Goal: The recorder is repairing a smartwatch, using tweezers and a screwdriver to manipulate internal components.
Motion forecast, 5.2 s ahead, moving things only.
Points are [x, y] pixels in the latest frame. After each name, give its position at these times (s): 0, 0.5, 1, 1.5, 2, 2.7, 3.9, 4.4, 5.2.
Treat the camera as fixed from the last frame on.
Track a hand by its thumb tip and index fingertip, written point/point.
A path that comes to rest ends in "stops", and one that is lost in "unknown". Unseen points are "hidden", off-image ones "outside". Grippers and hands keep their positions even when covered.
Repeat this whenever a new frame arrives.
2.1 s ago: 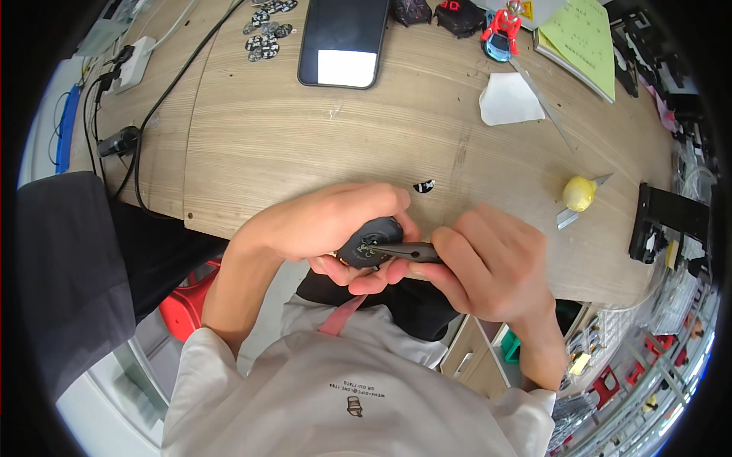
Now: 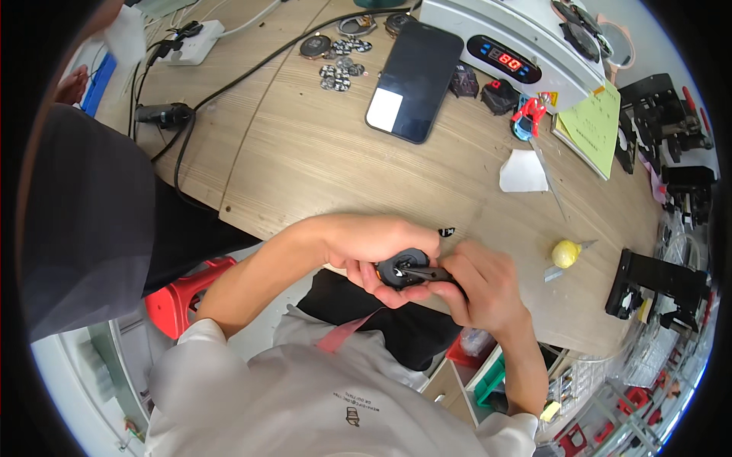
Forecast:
black smartwatch body: [403, 268] [399, 276] [412, 258] [387, 234] [360, 209] stops
blue-handled pliers: [437, 274] [434, 296] [504, 242] [508, 221] stops
gold-rimmed watch with white sticker: [315, 46] [315, 46] [315, 46] [315, 46] [315, 46] [308, 56] [425, 260] [424, 245] [429, 247]
flat metal razor blade: [552, 273] [552, 273] [552, 273] [552, 273] [552, 273] [552, 273] [552, 273] [539, 270] [499, 321]
small black half-round sensor cover fragment: hidden hidden [487, 222] [488, 193] [485, 194] stops
left hand: [438, 260]/[409, 304] [436, 265]/[407, 310] [453, 232]/[441, 269] [414, 195]/[412, 197] [326, 62]/[318, 44] [295, 50]/[298, 49] [412, 259]/[426, 238] [410, 249]/[426, 217] [414, 266]/[448, 220]
right hand: [423, 288]/[444, 272] [418, 308]/[442, 287] [488, 259]/[496, 256] [505, 225]/[514, 215] [504, 228]/[512, 208] [497, 227]/[506, 208] [494, 243]/[501, 220] [540, 304]/[548, 283] [498, 323]/[502, 317]

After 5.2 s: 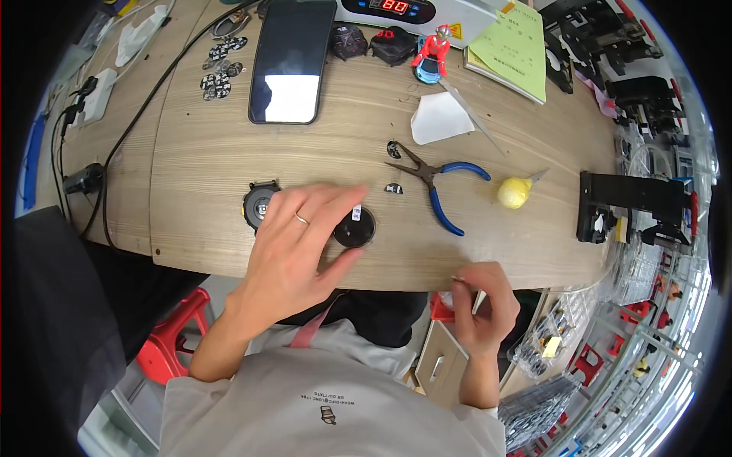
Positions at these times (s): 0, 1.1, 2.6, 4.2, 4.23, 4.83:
black smartwatch body: [261, 206] [261, 206] [261, 206] [261, 206] [261, 206] [287, 227]
gold-rimmed watch with white sticker: [353, 226] [358, 235] [362, 233] hidden hidden [156, 123]
flat metal razor blade: [460, 280] [392, 241] [390, 230] hidden hidden hidden
left hand: [347, 249]/[363, 191] [344, 259]/[359, 195] [355, 267]/[366, 211] [228, 129]/[211, 95] [227, 127]/[211, 98] [336, 240]/[322, 181]
right hand: [459, 282]/[460, 276] [403, 241]/[398, 228] [407, 235]/[397, 222] [476, 216]/[477, 207] [475, 215]/[476, 206] [489, 218]/[487, 210]

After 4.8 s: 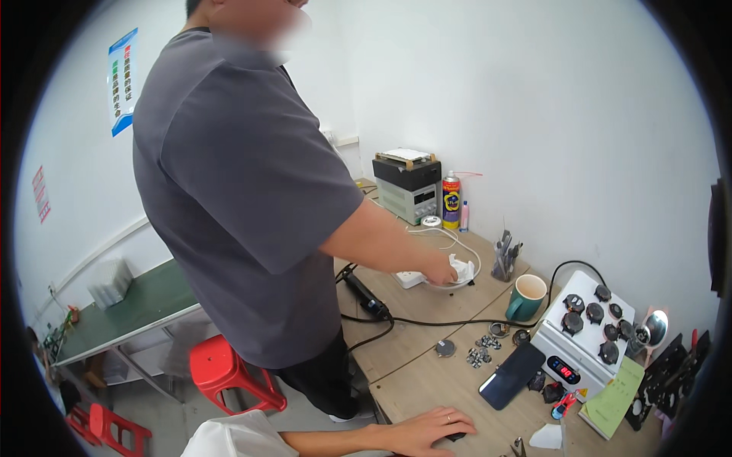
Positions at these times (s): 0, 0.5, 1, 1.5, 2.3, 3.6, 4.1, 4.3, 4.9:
black smartwatch body: [455, 434] outside stops
metal tweezers: [562, 435] [562, 435] [562, 435] [562, 435] [562, 435] [562, 435] [562, 435] [564, 426] [601, 425]
left hand: outside/[478, 431] outside [453, 448]/outside [455, 445]/[446, 453] [439, 364]/[444, 355] [459, 451]/[480, 428] outside/[506, 451] outside/[509, 452] outside
right hand: outside outside outside outside outside outside outside [570, 440]/[576, 435] [601, 435]/[604, 433]

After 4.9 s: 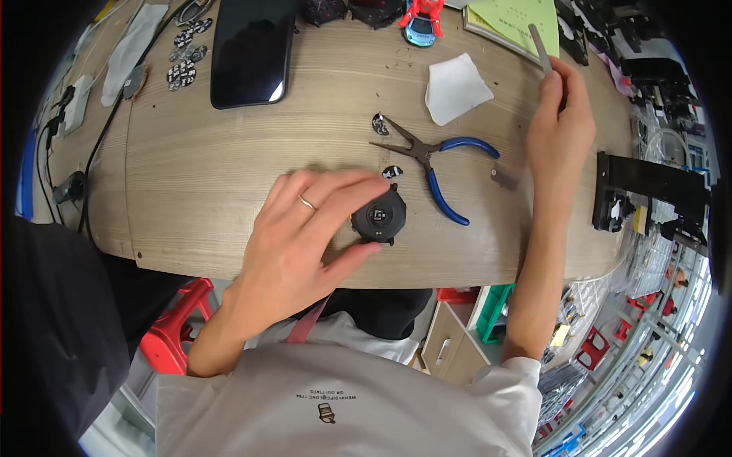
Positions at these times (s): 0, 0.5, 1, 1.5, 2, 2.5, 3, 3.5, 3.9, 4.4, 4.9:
black smartwatch body: [379, 215] [373, 213] [396, 120] [361, 142] [359, 134] [359, 125] [359, 127] [362, 134] [359, 137] [358, 130] [369, 134]
metal tweezers: [542, 55] [575, 100] [516, 77] [421, 138] [407, 139] [397, 133] [394, 139] [394, 143] [398, 154] [393, 142] [405, 146]
left hand: [364, 249]/[382, 190] [366, 242]/[378, 176] [396, 153]/[416, 84] [367, 164]/[396, 112] [367, 164]/[395, 101] [362, 165]/[391, 79] [355, 168]/[392, 84] [353, 169]/[395, 94] [353, 174]/[395, 100] [351, 167]/[391, 90] [365, 179]/[390, 56]
right hand: [551, 74]/[547, 69] [565, 101]/[554, 92] [521, 95]/[510, 70] [429, 135]/[431, 122] [418, 138]/[426, 127] [402, 136]/[420, 114] [402, 142]/[414, 127] [406, 144]/[428, 136] [408, 158]/[416, 141] [411, 150]/[411, 120] [435, 147]/[433, 127]

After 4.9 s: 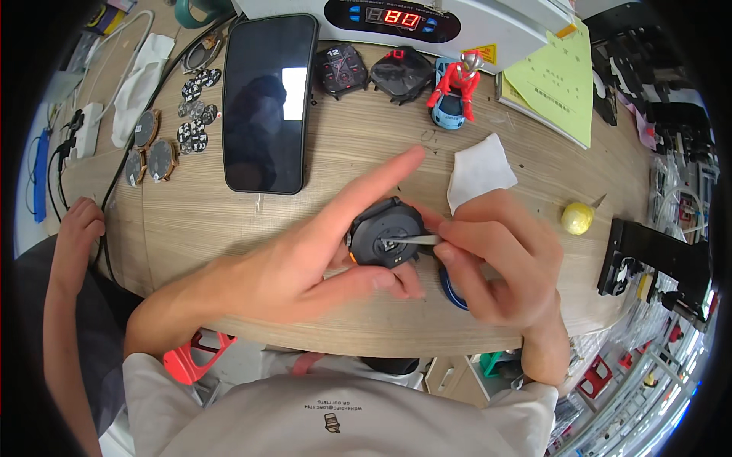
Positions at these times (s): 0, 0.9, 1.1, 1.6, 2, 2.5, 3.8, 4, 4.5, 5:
black smartwatch body: [385, 235] [389, 225] [387, 226] [385, 228] [383, 230] [381, 223] [375, 234] [370, 232] [376, 234] [381, 248]
metal tweezers: [421, 240] [417, 229] [430, 235] [419, 232] [414, 236] [410, 230] [407, 234] [406, 232] [414, 233] [403, 239]
left hand: [379, 282]/[411, 150] [388, 270]/[412, 195] [385, 272]/[411, 194] [391, 269]/[405, 199] [386, 271]/[403, 201] [380, 267]/[404, 196] [375, 281]/[412, 217] [369, 279]/[408, 208] [387, 280]/[409, 194] [380, 272]/[393, 209]
right hand: [449, 244]/[449, 232] [447, 241]/[441, 226] [441, 242]/[437, 224] [442, 241]/[444, 221] [438, 243]/[438, 226] [444, 235]/[435, 224] [450, 236]/[425, 221] [442, 243]/[428, 234] [437, 242]/[435, 235] [435, 243]/[429, 233]

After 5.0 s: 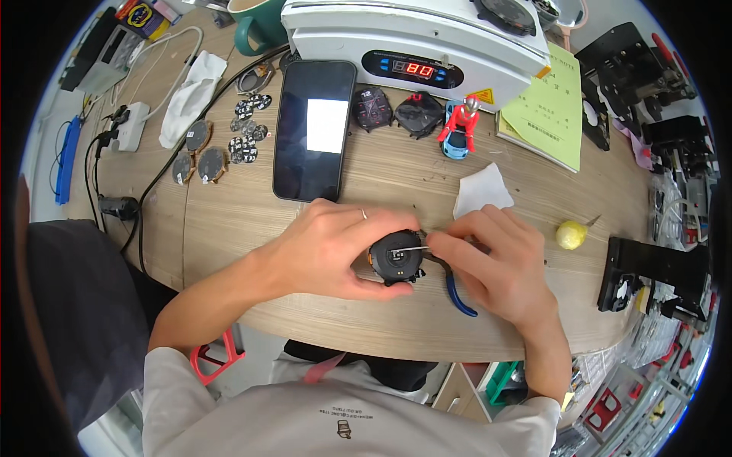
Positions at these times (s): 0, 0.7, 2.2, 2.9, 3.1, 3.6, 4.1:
black smartwatch body: [397, 256] [397, 259] [397, 253] [409, 258] [398, 263] [434, 333] [437, 322]
metal tweezers: [416, 248] [418, 255] [416, 258] [432, 257] [416, 259] [463, 349] [464, 337]
yellow squeeze bottle with needle tip: [571, 234] [571, 234] [571, 234] [571, 234] [571, 234] [571, 234] [399, 238]
left hand: [396, 279]/[408, 223] [396, 277]/[410, 228] [399, 271]/[411, 222] [405, 278]/[420, 227] [400, 287]/[418, 229] [504, 280]/[534, 235] [389, 253]/[403, 224]
right hand: [442, 254]/[437, 242] [448, 266]/[436, 252] [443, 269]/[434, 255] [447, 265]/[441, 254] [440, 271]/[431, 258] [456, 351]/[462, 342] [460, 344]/[469, 336]

